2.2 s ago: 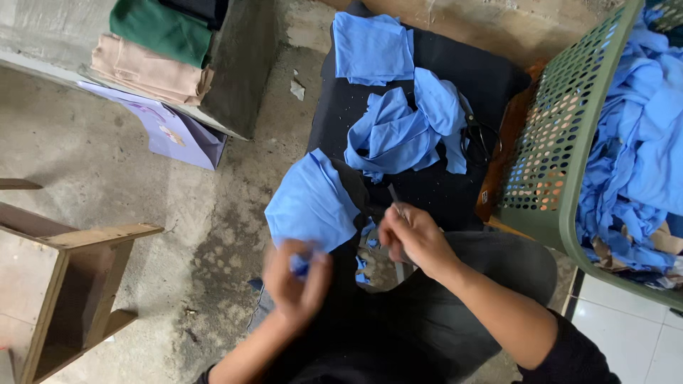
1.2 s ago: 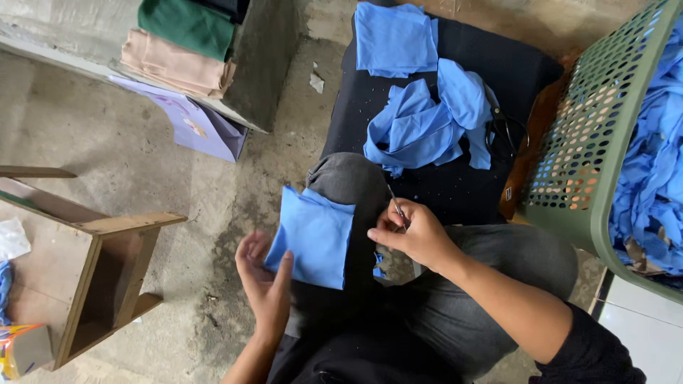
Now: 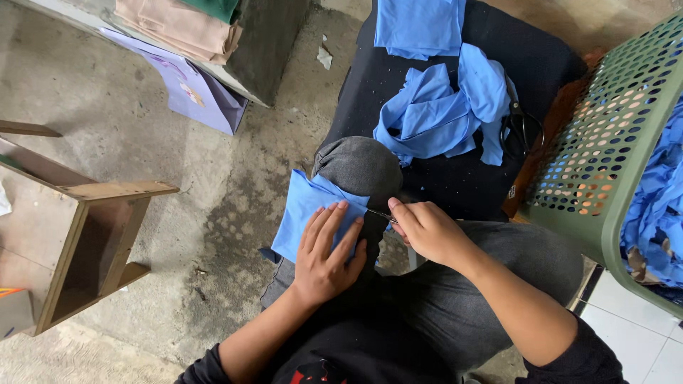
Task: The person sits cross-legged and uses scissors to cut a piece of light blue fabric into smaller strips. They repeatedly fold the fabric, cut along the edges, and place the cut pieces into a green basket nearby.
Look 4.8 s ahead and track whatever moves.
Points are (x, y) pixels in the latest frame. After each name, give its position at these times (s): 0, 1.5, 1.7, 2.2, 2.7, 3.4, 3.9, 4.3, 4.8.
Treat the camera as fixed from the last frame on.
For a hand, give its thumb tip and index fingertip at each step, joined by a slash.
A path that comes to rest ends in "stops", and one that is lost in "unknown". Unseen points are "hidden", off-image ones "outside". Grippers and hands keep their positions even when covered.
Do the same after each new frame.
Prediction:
small metal thread snips: (384, 217) (379, 213) (380, 214) (379, 213) (378, 213) (376, 212) (377, 213) (378, 216) (404, 204)
right hand: (392, 200)/(409, 240) (385, 191)/(394, 231) (385, 191)/(397, 232) (385, 191)/(392, 232) (385, 192)/(398, 230) (384, 195)/(396, 237) (384, 193)/(394, 234) (383, 194)/(399, 237) (421, 181)/(415, 231)

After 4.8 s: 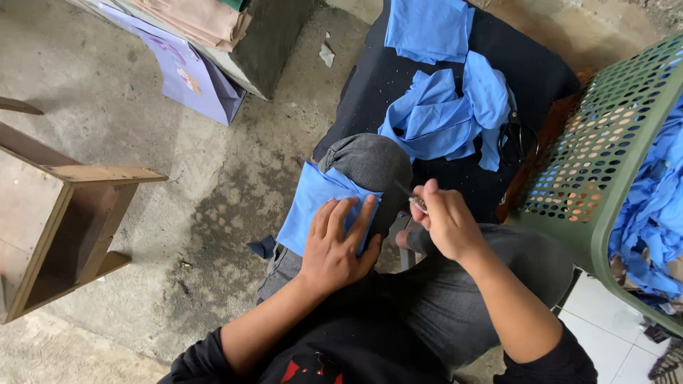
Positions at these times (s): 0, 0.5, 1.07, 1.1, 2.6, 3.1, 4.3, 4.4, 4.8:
light blue folded fabric piece: (320, 207) (322, 207) (322, 206) (322, 206) (321, 206) (322, 206) (326, 210) (325, 210) (341, 220)
small metal thread snips: (414, 199) (391, 209) (385, 206) (385, 206) (383, 208) (383, 207) (399, 193) (419, 189) (394, 208)
left hand: (377, 233)/(374, 199) (377, 237)/(368, 209) (367, 233)/(373, 219) (367, 233)/(373, 219) (371, 236)/(371, 213) (374, 236)/(370, 208) (375, 242)/(373, 213) (374, 242)/(375, 213) (326, 226)/(328, 201)
right hand: (433, 178)/(422, 227) (399, 197)/(411, 237) (396, 191)/(402, 229) (395, 190)/(402, 228) (391, 201)/(395, 228) (391, 199)/(396, 225) (382, 182)/(378, 179) (396, 178)/(394, 176) (369, 202)/(373, 189)

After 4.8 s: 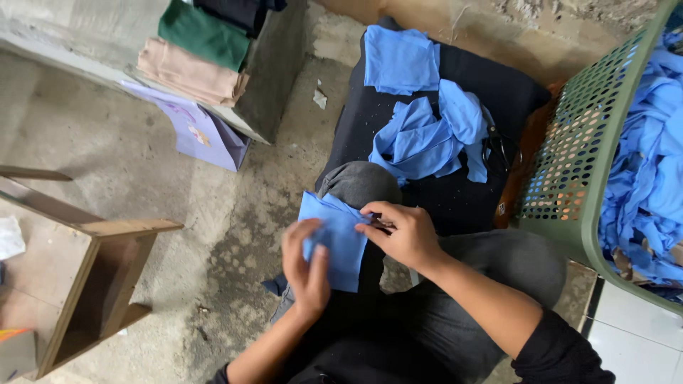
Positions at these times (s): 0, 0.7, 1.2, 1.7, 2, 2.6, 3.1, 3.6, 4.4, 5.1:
light blue folded fabric piece: (334, 239) (336, 250) (344, 239) (341, 239) (342, 239) (349, 248) (350, 250) (352, 254) stops
small metal thread snips: (382, 224) (387, 220) (396, 216) (382, 230) (383, 231) (392, 230) (387, 235) (393, 232) (395, 234) (368, 229)
left hand: (321, 246)/(321, 223) (316, 226)/(306, 219) (318, 199)/(301, 178) (371, 262)/(347, 227) (370, 265)/(359, 235) (354, 220)/(349, 217) (353, 232)/(352, 233) (362, 233)/(362, 230) (355, 227)/(357, 225) (361, 227)/(354, 227)
right hand: (359, 221)/(361, 208) (368, 227)/(365, 222) (385, 230)/(391, 228) (387, 218)/(395, 246) (389, 220)/(400, 251) (370, 237)/(374, 229) (368, 232)/(365, 231) (374, 234)/(371, 233) (369, 235)/(372, 230) (383, 213)/(394, 238)

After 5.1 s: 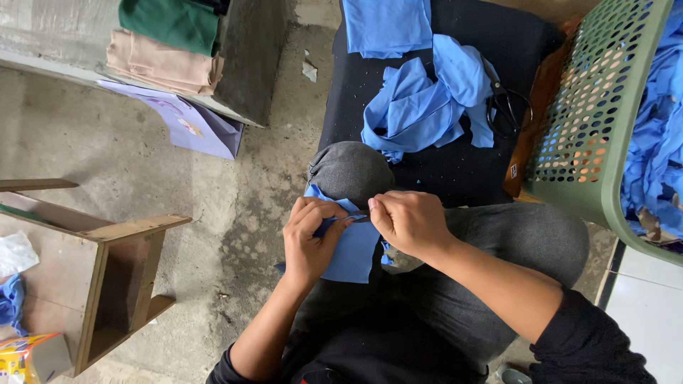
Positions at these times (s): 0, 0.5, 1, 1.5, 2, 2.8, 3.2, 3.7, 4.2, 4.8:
small metal thread snips: (361, 217) (360, 215) (360, 215) (361, 215) (358, 215) (355, 213) (357, 213) (357, 213) (356, 211) (381, 183)
left hand: (352, 216)/(344, 216) (351, 214)/(345, 214) (352, 214)/(345, 213) (351, 213)/(345, 212) (350, 216)/(342, 213) (353, 215)/(341, 211) (351, 213)/(342, 209) (351, 214)/(341, 209) (350, 211)/(328, 185) (367, 223)/(319, 180)
right hand: (374, 198)/(390, 223) (374, 196)/(386, 220) (373, 198)/(386, 221) (375, 197)/(386, 220) (371, 196)/(385, 221) (371, 193)/(386, 220) (371, 192)/(388, 220) (372, 194)/(387, 222) (369, 191)/(386, 221) (343, 206)/(376, 189)

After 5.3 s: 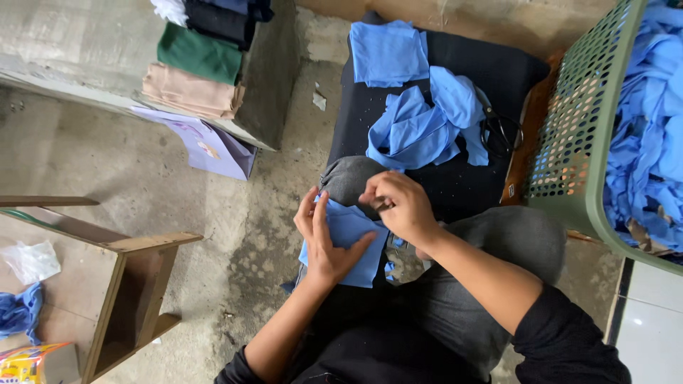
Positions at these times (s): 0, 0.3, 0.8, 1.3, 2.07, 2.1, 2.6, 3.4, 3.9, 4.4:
light blue folded fabric piece: (346, 239) (341, 245) (365, 262) (417, 254) (445, 247) (446, 249) (454, 242) (472, 273) (463, 228) (458, 239)
small metal thread snips: (382, 202) (419, 168) (430, 232) (471, 287) (515, 314) (513, 318) (517, 297) (545, 264) (566, 264) (549, 235)
left hand: (377, 233)/(324, 192) (309, 209)/(310, 205) (385, 239)/(382, 235) (411, 246)/(412, 230) (422, 207)/(431, 218) (421, 204)/(433, 215) (442, 233)/(464, 212) (462, 267)/(492, 243) (412, 224)/(449, 216) (439, 222)/(445, 224)
right hand: (364, 190)/(372, 202) (402, 163)/(415, 168) (382, 255)/(421, 240) (426, 271)/(463, 295) (464, 302)/(505, 326) (464, 304)/(505, 328) (465, 271)/(498, 302) (499, 241)/(533, 269) (520, 225)/(539, 262) (520, 213)/(527, 236)

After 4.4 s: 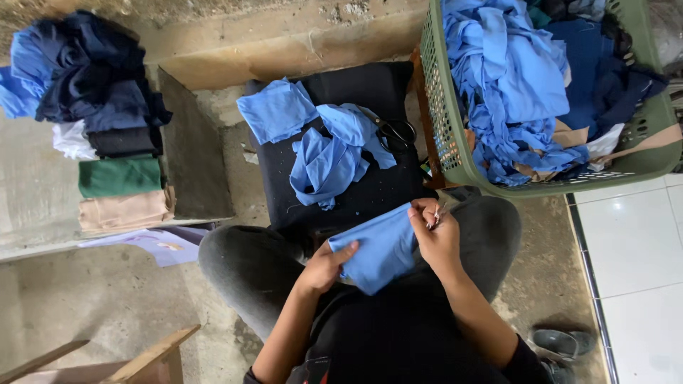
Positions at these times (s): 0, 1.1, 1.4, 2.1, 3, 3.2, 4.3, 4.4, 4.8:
light blue folded fabric piece: (377, 249) (470, 261) (477, 253) (467, 248) (399, 239) (398, 238) (376, 228) (374, 229) (318, 158)
small metal thread snips: (437, 218) (528, 310) (544, 286) (533, 286) (469, 245) (467, 234) (449, 222) (446, 221) (457, 231)
left hand: (359, 241)/(365, 240) (432, 268)/(448, 265) (448, 237)/(443, 238) (445, 238)/(441, 237) (359, 220)/(383, 213) (358, 220)/(381, 211) (353, 226)/(357, 215) (353, 225)/(358, 213) (303, 148)/(307, 133)
right hand: (410, 209)/(423, 225) (477, 292)/(504, 313) (515, 268)/(538, 293) (509, 266)/(514, 287) (427, 238)/(461, 250) (431, 226)/(458, 245) (404, 220)/(434, 226) (402, 220)/(431, 228) (431, 225)/(428, 227)

